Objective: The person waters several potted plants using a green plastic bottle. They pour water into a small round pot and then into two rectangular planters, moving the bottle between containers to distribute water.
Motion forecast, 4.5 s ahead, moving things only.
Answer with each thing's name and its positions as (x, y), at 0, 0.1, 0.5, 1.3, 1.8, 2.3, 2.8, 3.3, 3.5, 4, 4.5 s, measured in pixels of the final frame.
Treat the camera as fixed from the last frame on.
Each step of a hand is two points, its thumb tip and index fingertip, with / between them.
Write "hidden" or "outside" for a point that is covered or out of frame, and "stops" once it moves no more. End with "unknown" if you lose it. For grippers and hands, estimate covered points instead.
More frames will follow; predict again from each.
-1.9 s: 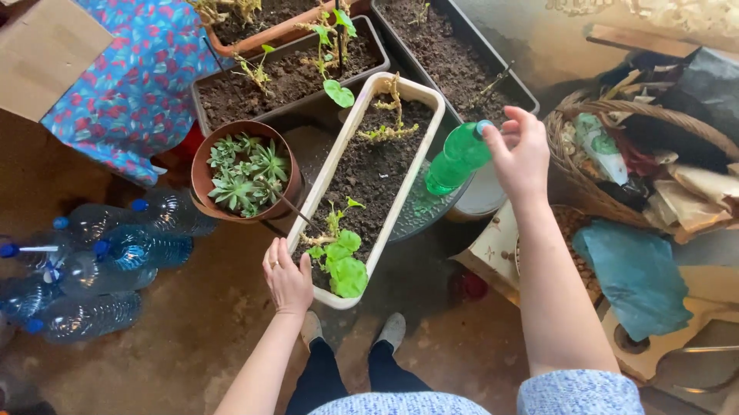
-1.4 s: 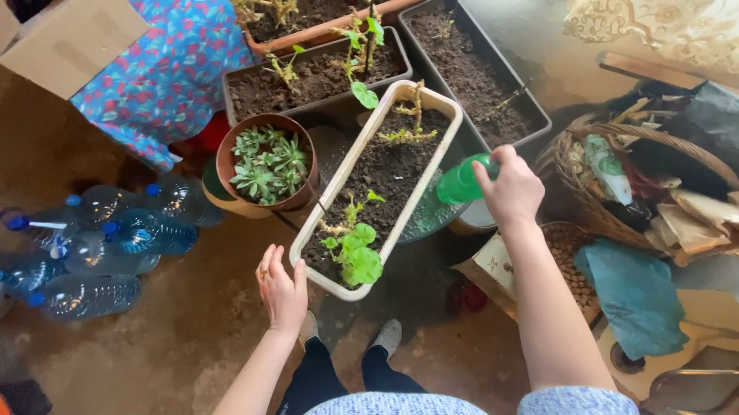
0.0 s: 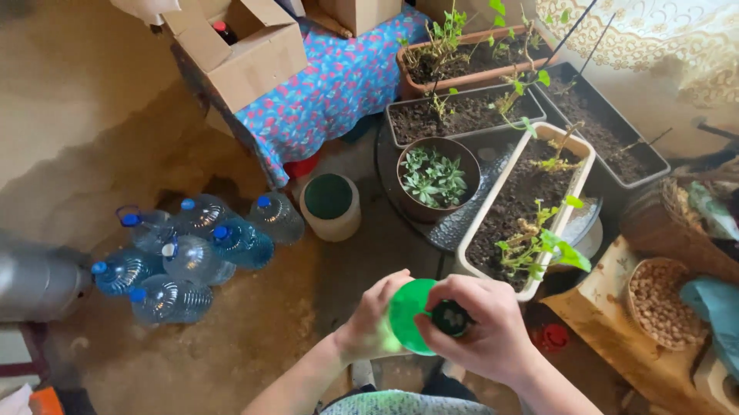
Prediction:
green plastic bottle: (420, 316) (400, 310) (346, 256) (363, 136) (370, 106) (372, 106) (365, 136) (354, 144) (357, 141) (357, 143) (363, 141)
left hand: (423, 349)/(409, 279) (407, 346)/(389, 271) (365, 293)/(355, 235) (380, 142)/(377, 111) (375, 103)/(378, 77) (374, 104)/(384, 78) (371, 134)/(378, 122) (368, 146)/(373, 136) (373, 143)/(377, 132) (376, 146)/(379, 133) (385, 145)/(386, 130)
right hand: (417, 315)/(431, 310) (389, 308)/(403, 299) (380, 257)/(384, 223) (418, 181)/(411, 169) (427, 191)/(416, 178) (411, 176)/(416, 166) (417, 181)/(426, 170) (412, 186)/(420, 175) (412, 188)/(420, 177) (408, 184)/(416, 173) (405, 184)/(411, 176)

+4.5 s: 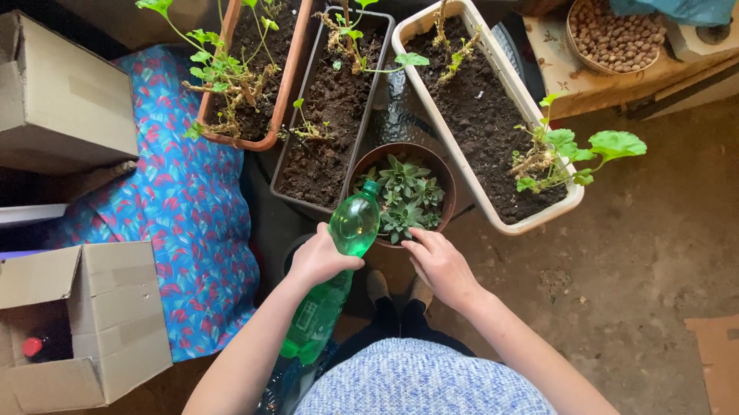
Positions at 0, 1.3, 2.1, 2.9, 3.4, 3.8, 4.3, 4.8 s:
green plastic bottle: (330, 274) (359, 251) (375, 275) (341, 298) (314, 305) (326, 300) (355, 276) (461, 278)
left hand: (362, 265)/(333, 241) (397, 235)/(360, 212) (422, 273)/(387, 235) (385, 295)/(354, 260) (363, 291)/(331, 264) (374, 267)/(361, 260) (388, 224)/(386, 229) (444, 224)/(398, 239)
right hand: (411, 255)/(406, 243) (415, 269)/(409, 257) (422, 274)/(424, 269) (412, 281)/(409, 274) (404, 285)/(399, 276) (374, 286)/(373, 277) (393, 259)/(389, 247) (444, 235)/(432, 244)

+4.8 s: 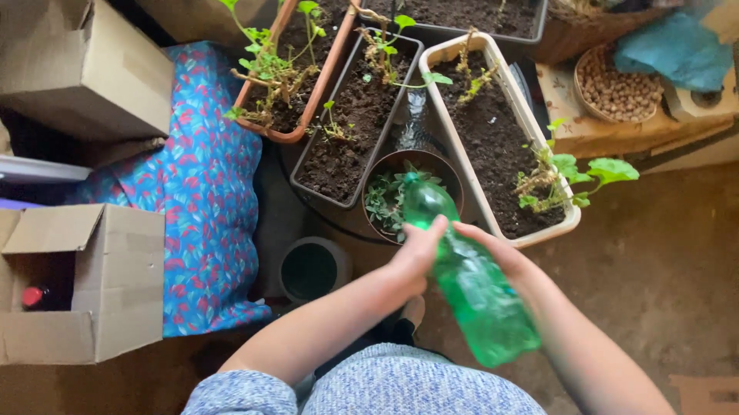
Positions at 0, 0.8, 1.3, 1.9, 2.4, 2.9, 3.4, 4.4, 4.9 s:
green plastic bottle: (464, 270) (486, 307) (480, 274) (499, 281) (502, 308) (491, 302) (466, 288) (452, 248) (452, 241)
left hand: (457, 211)/(409, 229) (366, 218)/(354, 218) (371, 217)/(369, 224) stops
right hand: (452, 230)/(439, 241) (472, 271)/(452, 293) (466, 232)/(452, 255) (489, 236)/(462, 266) (494, 266)/(463, 292) (481, 261)/(453, 289) (449, 250)/(429, 280) (435, 211)/(416, 238) (441, 197)/(416, 231)

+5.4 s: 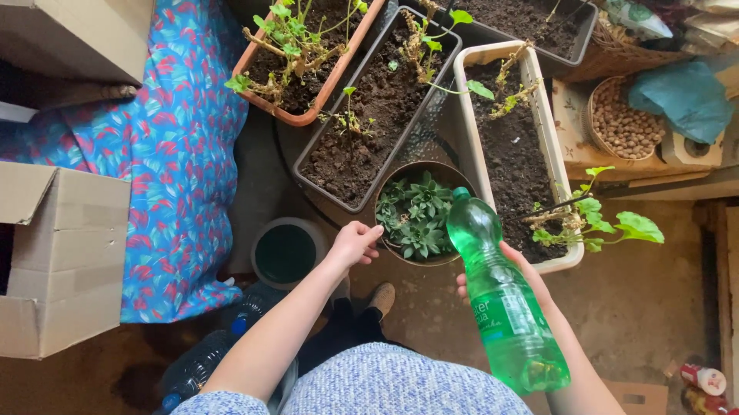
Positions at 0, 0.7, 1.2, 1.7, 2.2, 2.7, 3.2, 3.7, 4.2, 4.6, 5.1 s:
green plastic bottle: (500, 294) (514, 344) (508, 352) (488, 340) (481, 326) (502, 329) (522, 337) (520, 344) (518, 340) (525, 337) (521, 318)
right hand: (499, 243)/(461, 272) (511, 300)/(474, 322) (496, 304)/(469, 331) (466, 295)/(444, 326) (462, 281)/(439, 309) (488, 281)/(457, 307) (520, 292)/(481, 314) (514, 300)/(478, 325) (511, 296)/(476, 324) (523, 294)/(484, 315) (515, 270)/(475, 289)

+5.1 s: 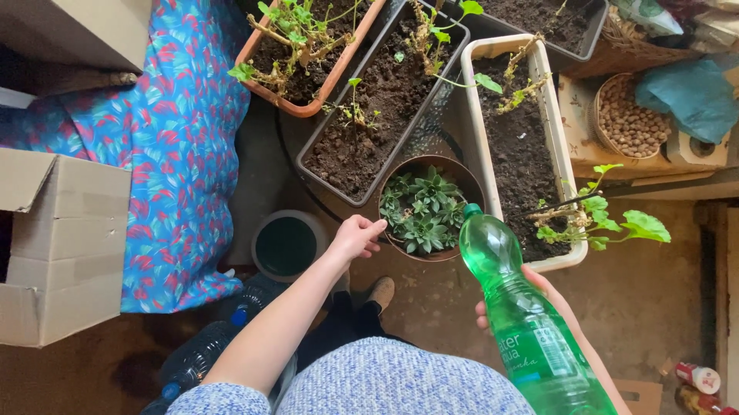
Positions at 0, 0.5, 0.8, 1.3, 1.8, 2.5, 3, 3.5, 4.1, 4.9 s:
green plastic bottle: (524, 316) (511, 302) (499, 300) (489, 315) (497, 313) (475, 279) (398, 292) (231, 190) (138, 84) (150, 38)
left hand: (384, 221)/(375, 230) (384, 221)/(374, 231) (384, 221)/(374, 231) (384, 222)/(372, 232) (384, 221)/(374, 231) (487, 332)/(492, 270) (434, 319)/(418, 263) (277, 191)/(227, 146) (184, 96)/(168, 47) (195, 58)/(209, 13)
right hand: (520, 268)/(478, 286) (510, 246)/(469, 278) (486, 245)/(451, 278) (464, 263)/(439, 289) (479, 260)/(449, 290) (478, 293)/(465, 265) (429, 298)/(395, 252) (438, 277)/(418, 242) (449, 241)/(458, 210) (463, 235)/(467, 216)

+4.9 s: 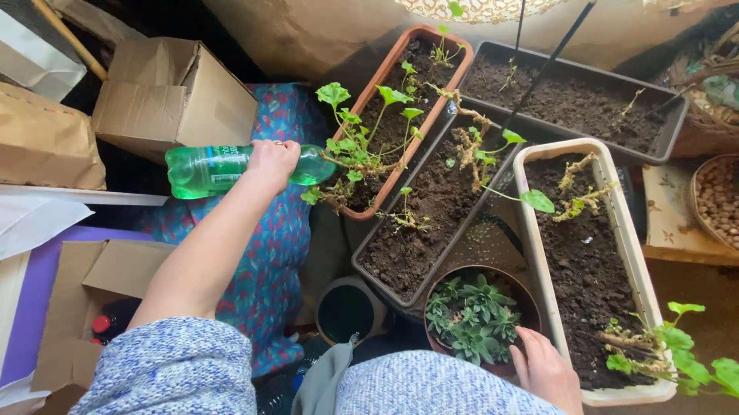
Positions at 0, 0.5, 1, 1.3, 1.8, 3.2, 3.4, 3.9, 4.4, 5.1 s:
green plastic bottle: (246, 168) (245, 175) (249, 172) (242, 170) (230, 179) (219, 183) (225, 179) (242, 181) (229, 177) (273, 254)
left hand: (276, 178)/(289, 144) (273, 187)/(288, 153) (274, 187)/(289, 153) (273, 181)/(284, 148) (263, 185)/(272, 157) (256, 189)/(261, 154) (262, 190)/(266, 150) (270, 186)/(283, 162) (260, 184)/(272, 156) (300, 263)/(277, 226)
right hand: (512, 351)/(517, 329) (508, 347)/(510, 326) (507, 348)/(510, 327) (507, 346)/(509, 328) (507, 346)/(508, 328) (506, 348)/(508, 329) (506, 348)/(507, 330) (507, 349)/(509, 331) (507, 347)/(508, 329) (484, 317)/(483, 297)

